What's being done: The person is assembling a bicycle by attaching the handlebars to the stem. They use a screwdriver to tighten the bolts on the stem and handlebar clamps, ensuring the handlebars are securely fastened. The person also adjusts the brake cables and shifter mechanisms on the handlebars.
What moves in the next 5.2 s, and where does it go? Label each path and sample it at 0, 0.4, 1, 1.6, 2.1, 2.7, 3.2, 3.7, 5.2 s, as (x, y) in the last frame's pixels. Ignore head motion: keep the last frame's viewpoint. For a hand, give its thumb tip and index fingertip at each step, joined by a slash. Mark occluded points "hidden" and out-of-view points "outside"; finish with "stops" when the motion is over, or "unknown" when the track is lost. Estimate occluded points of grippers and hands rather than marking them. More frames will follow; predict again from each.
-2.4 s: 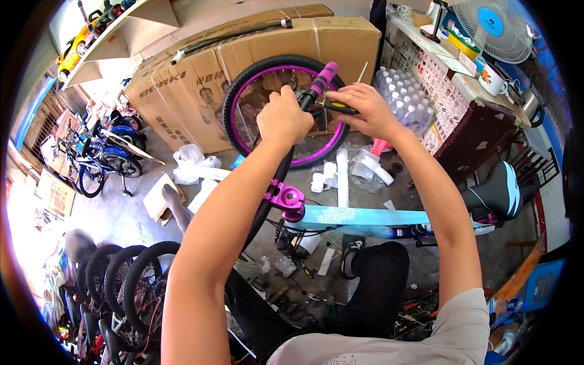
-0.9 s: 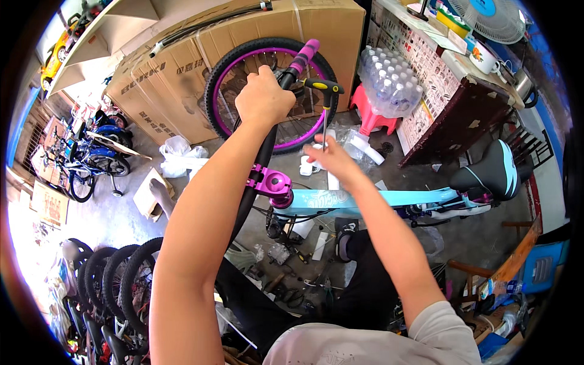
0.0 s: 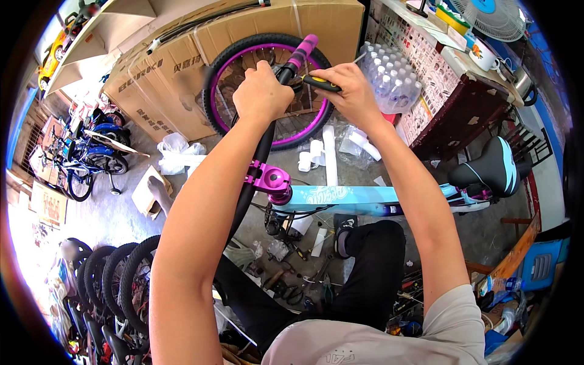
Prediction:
black and yellow T-handle hex wrench: (322, 84) (326, 78) (330, 81) (321, 78) (322, 79) (323, 79) (321, 81) (325, 79) (340, 75)
bicycle handlebar with purple grips and stem: (255, 175) (258, 174) (258, 178) (248, 175) (249, 172) (252, 171) (251, 172) (255, 172) (297, 171)
left hand: (281, 91)/(264, 76) (282, 91)/(265, 75) (285, 91)/(266, 77) (279, 86)/(260, 73) (279, 86)/(262, 74) (279, 86)/(261, 73) (279, 87)/(260, 74) (281, 88)/(262, 73) (298, 87)/(274, 73)
right hand: (320, 91)/(315, 74) (324, 84)/(313, 70) (325, 42)/(337, 49) (318, 104)/(330, 97) (304, 138)/(328, 120) (293, 149)/(321, 131) (314, 95)/(313, 96) (315, 81)/(313, 71) (346, 83)/(336, 91)

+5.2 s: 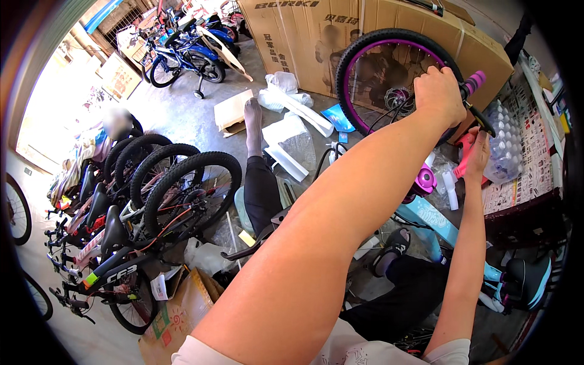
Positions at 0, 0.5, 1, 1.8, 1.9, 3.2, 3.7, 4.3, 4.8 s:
black and yellow T-handle hex wrench: (481, 120) (474, 117) (477, 119) (506, 128) (521, 159) (360, 273) (341, 275) (369, 260) (348, 268)
bicycle handlebar with purple grips and stem: (411, 178) (393, 167) (392, 162) (386, 146) (400, 149) (411, 178) (414, 167) (392, 180) (410, 172)
left hand: (453, 108)/(439, 82) (447, 101)/(433, 75) (445, 101)/(436, 81) (447, 109)/(431, 66) (442, 115)/(426, 70) (270, 293)/(277, 243) (258, 281)/(268, 236) (276, 287)/(275, 245) (271, 287)/(272, 250)
right hand: (483, 131)/(469, 131) (474, 126)/(465, 125) (479, 130)/(465, 136) (509, 133)/(509, 122) (518, 159)/(520, 143) (348, 284)/(349, 264) (330, 282)/(332, 262) (365, 266)/(366, 258) (354, 277)/(350, 273)

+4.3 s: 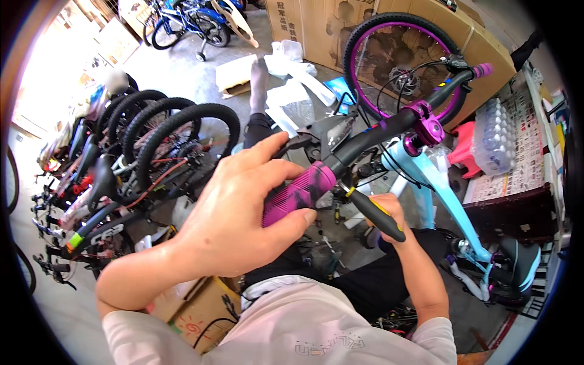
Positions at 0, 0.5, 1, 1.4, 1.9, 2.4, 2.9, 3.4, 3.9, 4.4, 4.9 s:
black and yellow T-handle hex wrench: (375, 214) (355, 221) (352, 212) (347, 222) hidden hidden hidden hidden hidden hidden hidden
bicycle handlebar with purple grips and stem: (415, 113) (427, 114) (431, 122) (435, 123) (437, 114) (420, 107) (423, 113) (422, 112) (413, 110) (411, 142) (440, 175)
black brake cable with metal end: (381, 93) (381, 93) (381, 93) (381, 93) (381, 93) (381, 93) (381, 93) (381, 93) (381, 93) (377, 109) (379, 112)
left hand: (294, 220)/(295, 172) (290, 218)/(292, 178) (290, 217)/(286, 176) (280, 195)/(290, 151) (311, 333)/(337, 309) (326, 317)/(342, 304) (323, 313)/(316, 290) (341, 286)/(312, 263) (321, 178)/(325, 156) (380, 53)/(395, 71) (390, 67)/(412, 92)
right hand: (373, 218)/(370, 215) (362, 229)/(354, 230) (358, 222)/(365, 220) (358, 215)/(350, 223) (343, 249)/(344, 249) (450, 177)/(446, 177) (432, 103)/(429, 99) (430, 99)/(430, 100) (427, 94)/(425, 94) (421, 118)/(420, 117) (380, 0)/outside

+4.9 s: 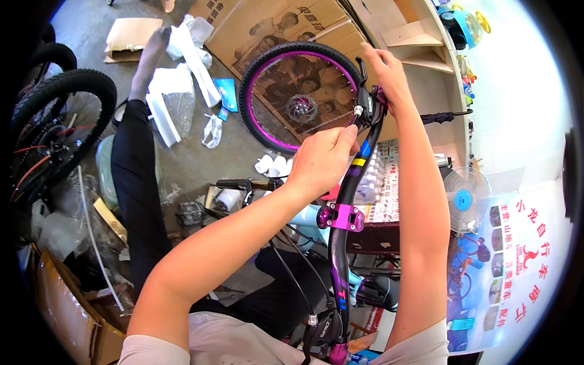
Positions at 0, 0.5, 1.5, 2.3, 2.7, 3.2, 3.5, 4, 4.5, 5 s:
bicycle handlebar with purple grips and stem: (342, 217) (357, 215) (373, 221) (370, 219) (370, 220) (357, 221) (331, 218) (301, 219) (299, 219) (299, 186)
black brake cable with metal end: (333, 173) (337, 179) (343, 161) (344, 177) (342, 181) (311, 168) (300, 137) (301, 124) (281, 138) (393, 167)
left hand: (350, 127)/(350, 151) (352, 118)/(362, 136) (352, 97)/(353, 109) (362, 117)/(353, 130) (362, 118)/(350, 132) (340, 114)/(328, 128) (322, 101)/(314, 109) (330, 77)/(324, 85) (310, 77)/(306, 82) (274, 94)/(264, 94)
right hand: (363, 53)/(373, 55) (345, 58)/(356, 60) (344, 48)/(353, 56) (343, 47)/(351, 55) (355, 52)/(359, 49) (354, 57)/(357, 57) (361, 68)/(357, 60) (350, 65)/(349, 61) (353, 64)/(348, 62) (367, 93)/(369, 84)

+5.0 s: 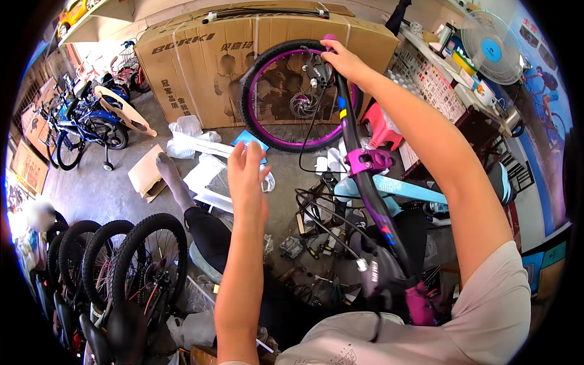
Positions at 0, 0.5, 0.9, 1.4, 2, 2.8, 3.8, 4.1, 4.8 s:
bicycle handlebar with purple grips and stem: (359, 162) (339, 130) (349, 119) (361, 135) (355, 135) stops
black brake cable with metal end: (308, 132) (308, 132) (308, 132) (308, 132) (308, 132) (308, 132) (308, 132) (308, 132) (322, 123)
left hand: (242, 143)/(245, 142) (439, 308)/(447, 277) (426, 309)/(410, 252) (414, 354)/(391, 305) (276, 281)/(260, 276) (322, 258)/(317, 260) (307, 270)/(305, 272) (232, 263)/(238, 257) (317, 119)/(315, 138)
right hand: (320, 55)/(319, 45) (330, 60)/(330, 51) (376, 131)/(378, 133) (331, 184)/(325, 188) (329, 247)/(334, 250) (351, 229)/(352, 224) (306, 224)/(316, 217) (312, 233)/(322, 224) (348, 230)/(347, 222)

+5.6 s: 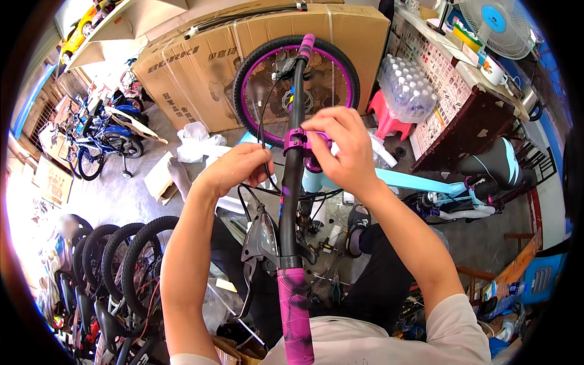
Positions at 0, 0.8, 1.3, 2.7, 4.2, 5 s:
bicycle handlebar with purple grips and stem: (296, 142) (298, 137) (293, 136) (350, 169) (315, 192) (311, 199)
black brake cable with metal end: (264, 151) (265, 123) (265, 123) (269, 140) (278, 176) (277, 169)
left hand: (268, 155)/(269, 170) (200, 252)/(213, 248) (370, 297)/(380, 274) (194, 124)/(199, 122) (212, 121)/(218, 122) (215, 116)/(221, 119)
right hand: (312, 136)/(311, 129) (290, 97)/(303, 98) (282, 103)/(293, 88) (217, 56)/(230, 47) (209, 89)/(200, 77) (208, 90)/(201, 79)

